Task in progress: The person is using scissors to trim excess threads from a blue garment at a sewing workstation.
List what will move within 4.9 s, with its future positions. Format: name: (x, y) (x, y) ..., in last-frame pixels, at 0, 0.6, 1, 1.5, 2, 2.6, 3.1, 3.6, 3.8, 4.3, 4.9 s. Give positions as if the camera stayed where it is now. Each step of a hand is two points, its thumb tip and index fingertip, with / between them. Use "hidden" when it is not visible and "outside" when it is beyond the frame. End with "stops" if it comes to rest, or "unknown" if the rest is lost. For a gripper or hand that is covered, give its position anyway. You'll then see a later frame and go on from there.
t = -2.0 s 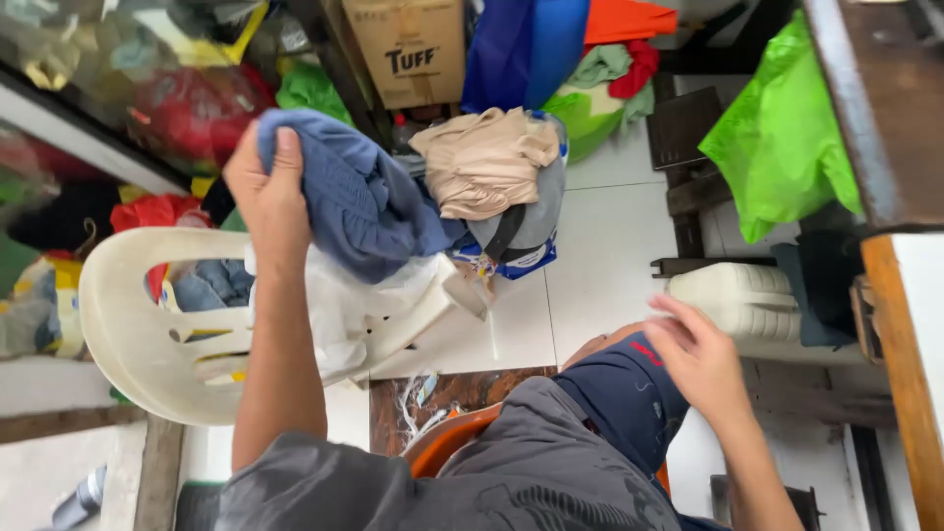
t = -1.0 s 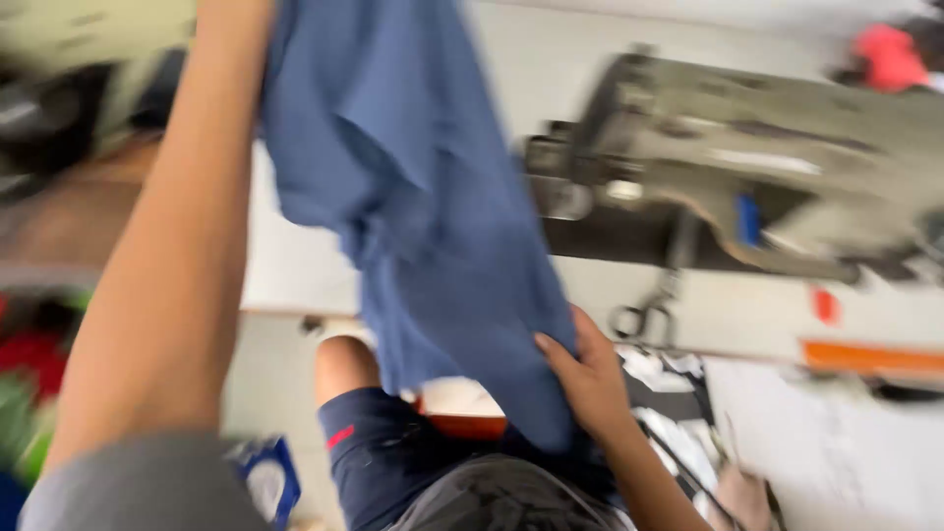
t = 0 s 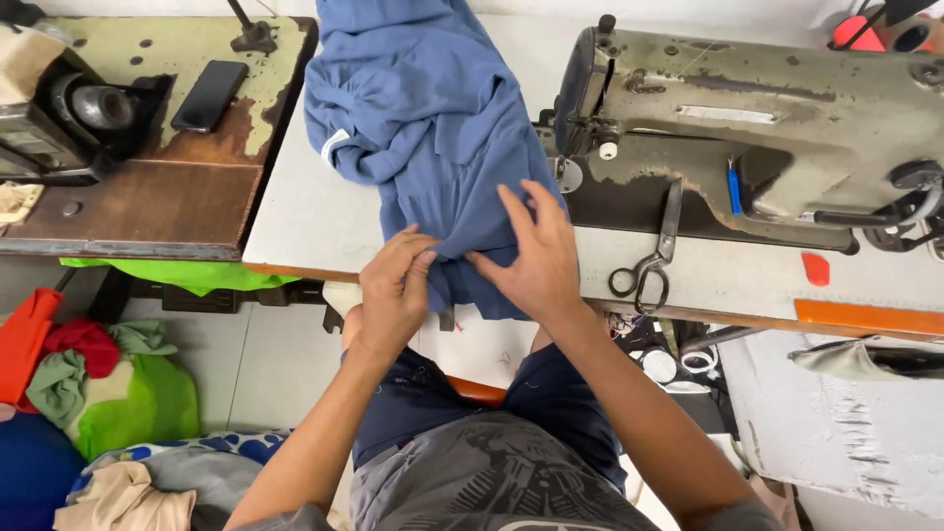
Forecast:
blue garment: (435, 148) (407, 203) (401, 220) (406, 195) (395, 192) (402, 191) (406, 188) (409, 187) (409, 190) (407, 190) (404, 200)
left hand: (434, 248)/(445, 248) (310, 358)/(320, 314) (301, 350)/(295, 322) (344, 197)/(336, 164) (406, 245)/(409, 233) (411, 231)/(411, 240) (410, 232)/(413, 237) (410, 234)/(415, 231) (408, 234)/(414, 230) (402, 242)/(410, 235) (385, 266)/(388, 265)
right hand: (469, 253)/(502, 190) (580, 321)/(562, 305) (569, 351)/(552, 335) (537, 206)/(538, 175) (470, 257)/(466, 252) (481, 241)/(479, 253) (481, 242)/(481, 251) (482, 241)/(480, 247) (484, 242)/(481, 247) (482, 248)/(477, 247) (476, 271)/(476, 261)

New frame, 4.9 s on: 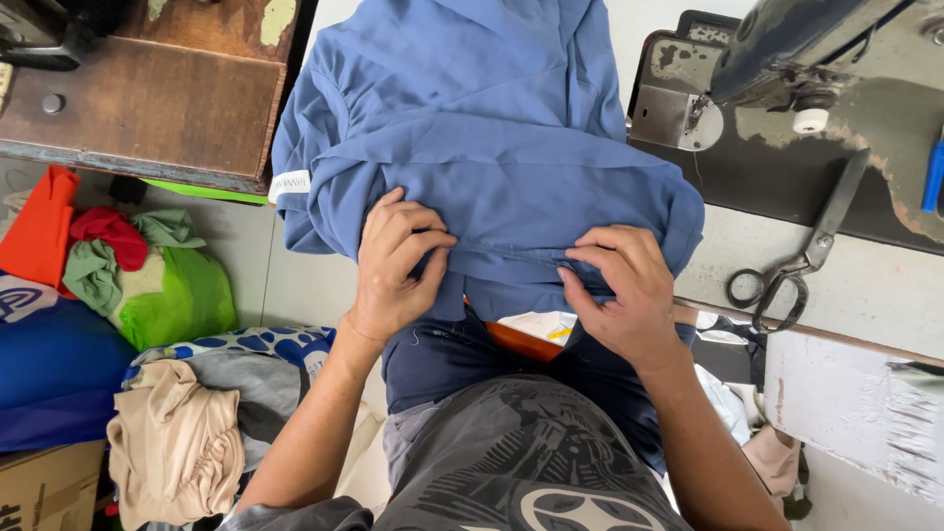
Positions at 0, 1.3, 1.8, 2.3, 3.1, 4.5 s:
blue garment: (479, 155) (401, 393) outside (360, 11) (429, 93) hidden
left hand: (446, 239)/(452, 242) outside/(39, 299) unknown
right hand: (563, 262)/(567, 254) (725, 347)/(684, 313) outside (564, 123)/(545, 117) (558, 153)/(562, 153) outside

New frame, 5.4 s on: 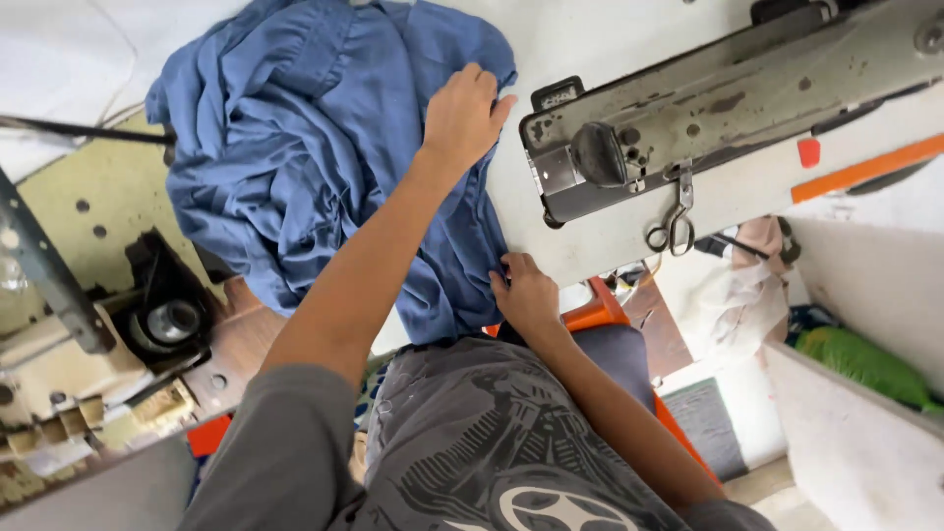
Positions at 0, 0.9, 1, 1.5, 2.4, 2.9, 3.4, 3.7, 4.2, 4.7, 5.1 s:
blue garment: (332, 155) (343, 165) (351, 164) (349, 153) (345, 155) (338, 160) (335, 166) stops
metal scissors with black handles: (681, 207) (681, 207) (681, 207) (681, 207) (684, 202) (639, 252) (525, 307) (523, 301) (514, 291) (508, 277) (508, 261)
left hand: (510, 100)/(487, 105) (462, 85)/(464, 101) (503, 104)/(499, 116) (525, 204)/(531, 200) (523, 243)/(530, 197) (519, 249)/(525, 201) (512, 268)/(525, 199) (511, 268)/(525, 198) (502, 242)/(512, 191) stops
right hand: (493, 274)/(504, 262) (490, 305)/(481, 311) (506, 298)/(500, 310) (512, 271)/(527, 257) (660, 239)/(679, 223) (615, 287)/(616, 286) (502, 341)/(530, 351) (499, 330)/(529, 344) (490, 322)/(513, 343) (483, 303)/(505, 328) (482, 286)/(507, 313)

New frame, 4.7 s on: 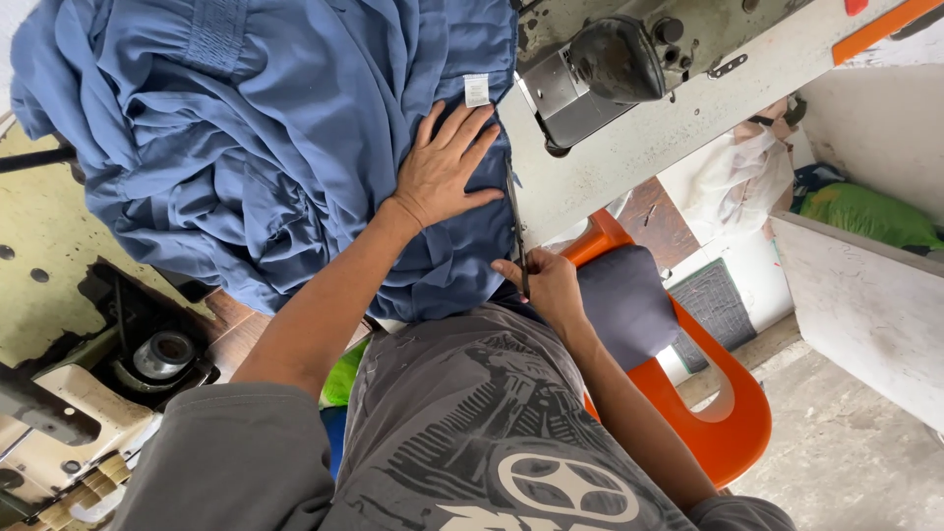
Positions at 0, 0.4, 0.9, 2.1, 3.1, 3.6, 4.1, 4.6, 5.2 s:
blue garment: (276, 148) (277, 145) (280, 146) (298, 163) stops
metal scissors with black handles: (518, 232) (515, 215) (516, 211) (537, 261) (534, 240) (531, 220) (530, 207) (528, 215) (572, 253)
left hand: (504, 192)/(499, 127) (503, 192)/(496, 125) (503, 194)/(494, 130) (510, 203)/(515, 145) (512, 202)/(508, 134) (512, 205)/(495, 143) (510, 205)/(492, 148) (513, 200)/(497, 144) (515, 181)/(498, 127)
right hand: (494, 265)/(522, 284) (490, 247)/(523, 269) (488, 242)/(520, 262) (508, 293)/(551, 308) (508, 269)/(559, 284) (506, 253)/(558, 267) (503, 242)/(549, 257) (503, 252)/(535, 266) (540, 266)/(564, 279)

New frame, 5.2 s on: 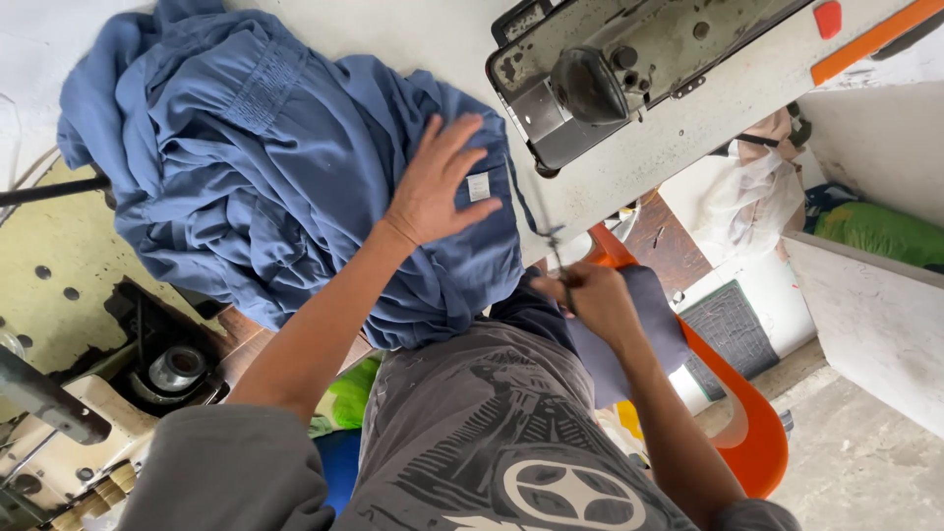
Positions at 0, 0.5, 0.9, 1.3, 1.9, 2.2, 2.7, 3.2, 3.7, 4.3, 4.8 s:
blue garment: (295, 180) (305, 192) (316, 256) (290, 255) (282, 262) (298, 264) (299, 296) (313, 288) (318, 282) (321, 276) (315, 292)
metal scissors with black handles: (559, 265) (653, 126) (660, 133) stops
left hand: (502, 197)/(483, 148) (341, 116)/(337, 107) (364, 336)/(368, 333) (452, 211)/(470, 226) (335, 322)/(338, 319) (376, 309)/(373, 304) (231, 271)/(238, 271) (314, 299)/(301, 303) (401, 287)/(398, 281) (391, 287)/(388, 286) (300, 265)/(306, 280)
right hand: (529, 279)/(554, 292) (593, 176)/(611, 157) (490, 210)/(489, 205) (486, 317)/(482, 309) (497, 312)/(483, 297) (494, 318)/(483, 306) (515, 366)/(500, 345) (517, 333)/(519, 309) (536, 339)/(530, 326) (556, 291)/(552, 285) (512, 350)/(498, 350)

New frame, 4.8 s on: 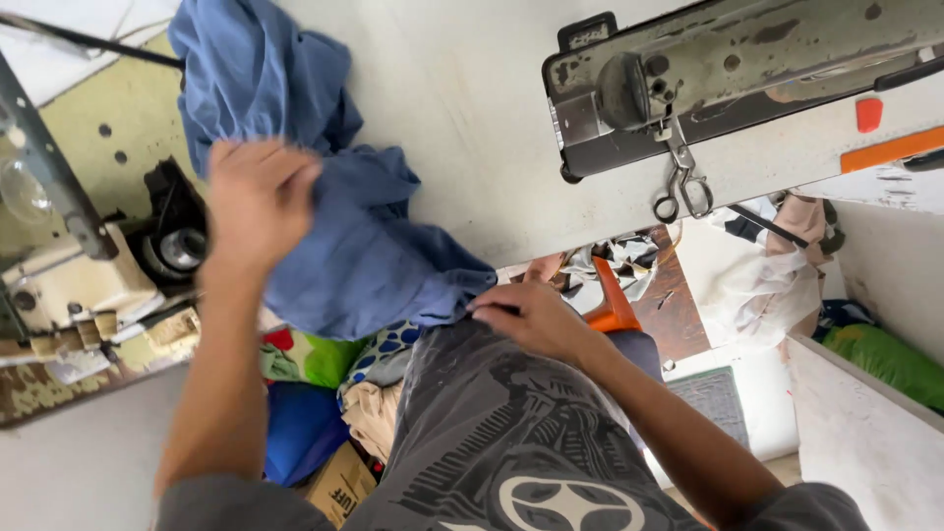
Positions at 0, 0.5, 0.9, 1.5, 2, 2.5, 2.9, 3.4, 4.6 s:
blue garment: (325, 192) (344, 133) (341, 130) (336, 162) (337, 174) (338, 175) (335, 177) (336, 173) (332, 160)
metal scissors with black handles: (681, 162) (681, 162) (681, 162) (636, 227) (561, 250) (562, 243) (548, 240) (542, 230) (531, 196)
left hand: (319, 164)/(320, 180) (492, 53)/(481, 57) (516, 145)/(504, 114) (521, 197)/(506, 125) (520, 195)/(506, 123) (520, 195)/(505, 123) (519, 196)/(504, 123) (517, 197)/(502, 121) (502, 157)/(488, 94)
right hand: (481, 310)/(470, 308) (598, 206)/(602, 194) (553, 222)/(563, 197) (635, 274)/(625, 277) (548, 286)/(587, 291) (551, 277)/(587, 285) (532, 274)/(581, 278) (527, 263)/(571, 272) (515, 229)/(563, 235)

